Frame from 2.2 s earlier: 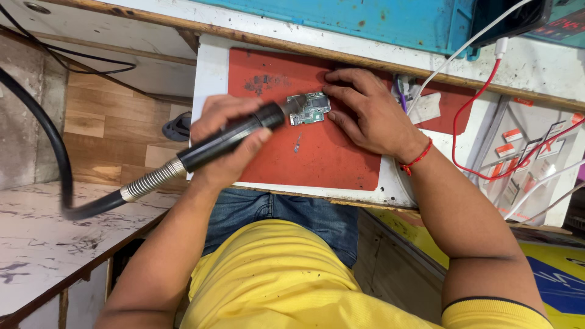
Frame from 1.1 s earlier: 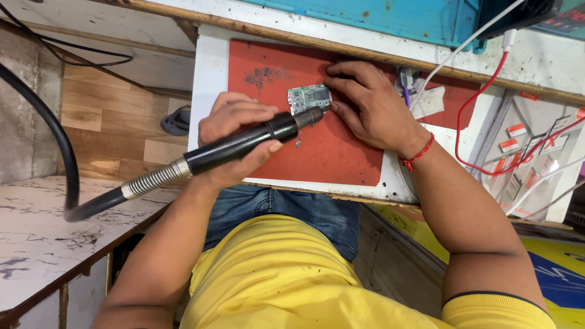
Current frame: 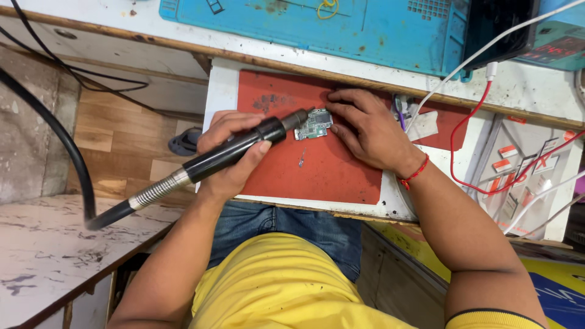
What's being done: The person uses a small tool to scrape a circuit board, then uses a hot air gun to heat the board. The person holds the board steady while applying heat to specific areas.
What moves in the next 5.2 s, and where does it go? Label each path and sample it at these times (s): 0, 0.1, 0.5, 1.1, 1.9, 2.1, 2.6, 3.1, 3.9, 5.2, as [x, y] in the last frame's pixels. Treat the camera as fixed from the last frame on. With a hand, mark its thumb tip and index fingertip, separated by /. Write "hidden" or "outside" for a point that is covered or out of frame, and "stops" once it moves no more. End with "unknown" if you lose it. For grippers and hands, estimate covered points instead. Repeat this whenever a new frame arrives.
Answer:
black hot air gun: [225, 154] [230, 164] [224, 154] [237, 164] [227, 157] [229, 158] [226, 153] [228, 153] [235, 163] [224, 155]

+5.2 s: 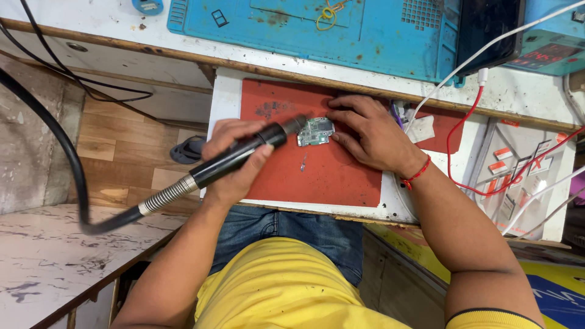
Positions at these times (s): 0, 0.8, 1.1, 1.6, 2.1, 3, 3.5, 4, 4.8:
black hot air gun: [229, 159] [238, 163] [239, 170] [243, 171] [244, 169] [246, 168] [246, 171] [236, 168] [231, 159]
left hand: [275, 153]/[265, 131] [283, 160]/[274, 138] [281, 160]/[273, 139] [284, 162]/[276, 139] [285, 166]/[279, 145] [288, 165]/[281, 144] [287, 165]/[278, 142] [277, 155]/[265, 134] [275, 155]/[267, 135]

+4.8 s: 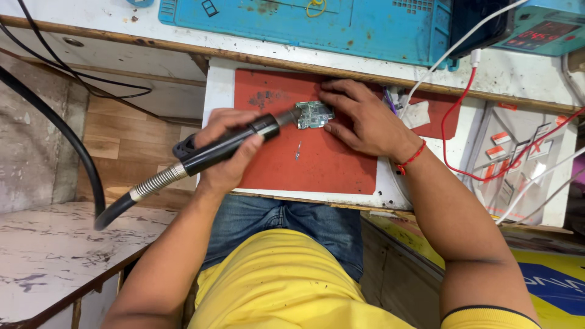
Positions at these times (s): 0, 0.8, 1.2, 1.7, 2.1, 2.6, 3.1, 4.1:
black hot air gun: [221, 149] [230, 158] [229, 155] [230, 157] [227, 156] [232, 156] [230, 156] [226, 155]

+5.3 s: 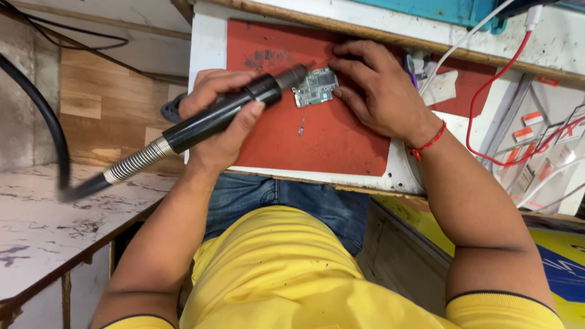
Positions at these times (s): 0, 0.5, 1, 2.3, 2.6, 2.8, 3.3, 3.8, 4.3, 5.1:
black hot air gun: [213, 119] [213, 115] [213, 118] [227, 129] [218, 117] [220, 122] [214, 117] [218, 122] [222, 129] [212, 115]
left hand: [266, 109]/[252, 80] [267, 112]/[253, 85] [268, 109]/[255, 82] [275, 117]/[262, 88] [272, 113]/[259, 86] [273, 116]/[261, 89] [270, 113]/[257, 89] [271, 118]/[260, 91] [271, 120]/[262, 91] [269, 113]/[258, 87]

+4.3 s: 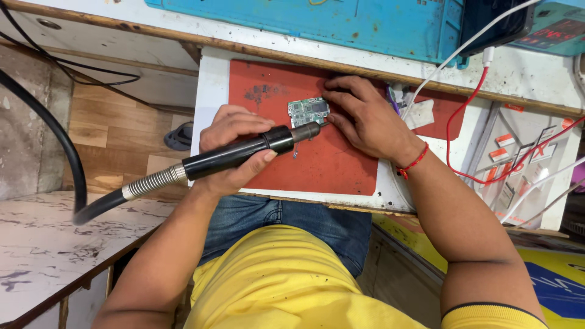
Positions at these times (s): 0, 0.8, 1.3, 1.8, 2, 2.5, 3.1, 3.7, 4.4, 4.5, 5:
black hot air gun: [228, 154] [219, 143] [226, 151] [232, 156] [229, 150] [232, 155] [227, 145] [234, 155] [234, 158] [227, 147] [229, 151]

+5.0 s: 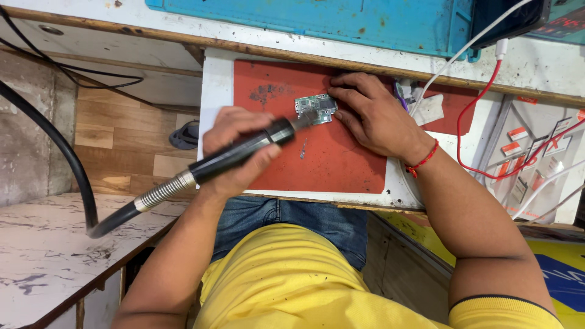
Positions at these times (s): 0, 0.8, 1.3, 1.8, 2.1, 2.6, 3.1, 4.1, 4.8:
black hot air gun: [232, 154] [238, 159] [234, 153] [232, 150] [233, 150] [236, 157] [234, 157] [228, 147] [222, 147]
left hand: [281, 150]/[270, 125] [281, 149]/[271, 124] [277, 142]/[264, 117] [278, 140]/[264, 116] [283, 148]/[273, 125] [281, 147]/[269, 123] [278, 147]/[267, 124] [274, 141]/[263, 119] [264, 136]/[252, 114]

